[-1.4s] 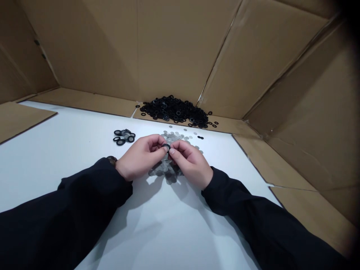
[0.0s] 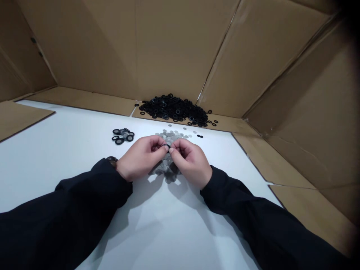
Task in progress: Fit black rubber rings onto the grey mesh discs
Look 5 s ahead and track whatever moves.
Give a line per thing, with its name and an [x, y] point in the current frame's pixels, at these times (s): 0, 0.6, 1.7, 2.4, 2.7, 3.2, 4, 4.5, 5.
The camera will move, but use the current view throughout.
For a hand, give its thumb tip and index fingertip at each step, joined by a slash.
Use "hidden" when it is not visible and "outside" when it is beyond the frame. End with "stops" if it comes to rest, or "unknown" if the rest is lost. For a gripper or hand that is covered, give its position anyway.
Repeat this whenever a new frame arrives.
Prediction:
black rubber ring with mesh disc: [168, 148] [169, 153] [167, 151] [167, 152] [167, 152] [169, 153] [168, 156] [132, 129] hidden
left hand: [171, 150]/[167, 153] [173, 153]/[170, 157] [170, 154]/[167, 157] [169, 154]/[166, 157] [171, 155]/[168, 157] [172, 154]/[170, 157] [172, 157]/[168, 161] [135, 128]/[135, 129] [126, 129]/[126, 130]
right hand: [171, 152]/[174, 155] [170, 157]/[169, 152] [171, 153]/[172, 156] [170, 157]/[171, 159] [170, 154]/[171, 155] [170, 157]/[171, 152] [173, 161]/[160, 151] [205, 131]/[203, 128] [201, 125]/[201, 122]

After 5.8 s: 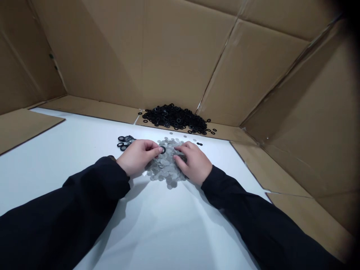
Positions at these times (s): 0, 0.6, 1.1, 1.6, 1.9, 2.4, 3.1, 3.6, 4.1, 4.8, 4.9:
black rubber ring: [163, 150] [163, 152] [168, 154] [167, 151] [168, 152] [169, 154] [169, 149] stops
grey mesh disc: hidden [175, 150] [169, 154] [167, 155] [168, 155] [170, 155] [169, 151] [167, 152] [167, 154] [167, 151] [167, 151]
left hand: [165, 149]/[160, 157] [166, 152]/[162, 156] [172, 156]/[169, 160] [169, 155]/[166, 157] [171, 156]/[167, 158] [173, 155]/[168, 158] [173, 148]/[169, 154] [172, 152]/[168, 156] [170, 155]/[167, 158] [172, 151]/[168, 152] [173, 151]/[168, 151]
right hand: [175, 157]/[174, 149] [174, 153]/[176, 153] [169, 153]/[174, 154] [170, 152]/[170, 151] [170, 154]/[170, 156] [173, 155]/[173, 158] [171, 151]/[170, 156] stops

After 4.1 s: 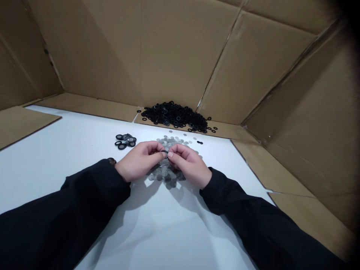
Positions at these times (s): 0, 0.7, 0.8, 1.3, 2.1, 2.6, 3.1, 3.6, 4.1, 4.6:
left hand: [169, 155]/[165, 158] [171, 151]/[167, 152] [171, 152]/[167, 151] [169, 154]/[168, 154] [171, 157]/[167, 156] [169, 150]/[167, 154] [169, 149]/[167, 154] [167, 147]/[166, 151] [166, 150]/[164, 156] [170, 152]/[166, 158]

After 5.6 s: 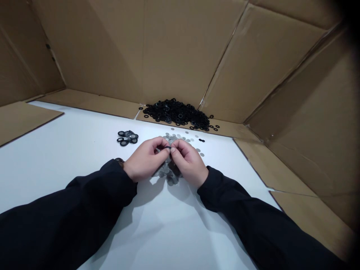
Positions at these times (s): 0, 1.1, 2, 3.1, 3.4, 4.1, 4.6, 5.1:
right hand: [172, 150]/[173, 153] [172, 148]/[173, 152] [172, 148]/[174, 151] [174, 146]/[174, 151] [173, 148]/[175, 154] [173, 144]/[178, 155] stops

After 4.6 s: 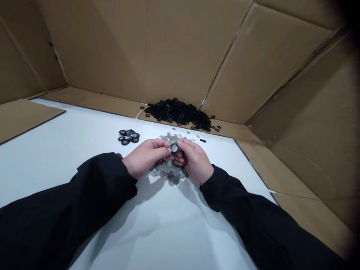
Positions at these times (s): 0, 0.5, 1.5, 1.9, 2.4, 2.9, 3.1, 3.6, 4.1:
left hand: [175, 151]/[173, 154] [176, 152]/[173, 153] [172, 150]/[169, 154] [171, 147]/[168, 148] [170, 147]/[168, 150] [172, 149]/[170, 152] [171, 149]/[169, 152] [172, 148]/[169, 150] [172, 147]/[170, 148]
right hand: [177, 140]/[180, 151] [176, 141]/[176, 151] [174, 149]/[176, 153] [171, 149]/[171, 150] [172, 149]/[175, 153] [176, 146]/[173, 147] [173, 150]/[173, 150] stops

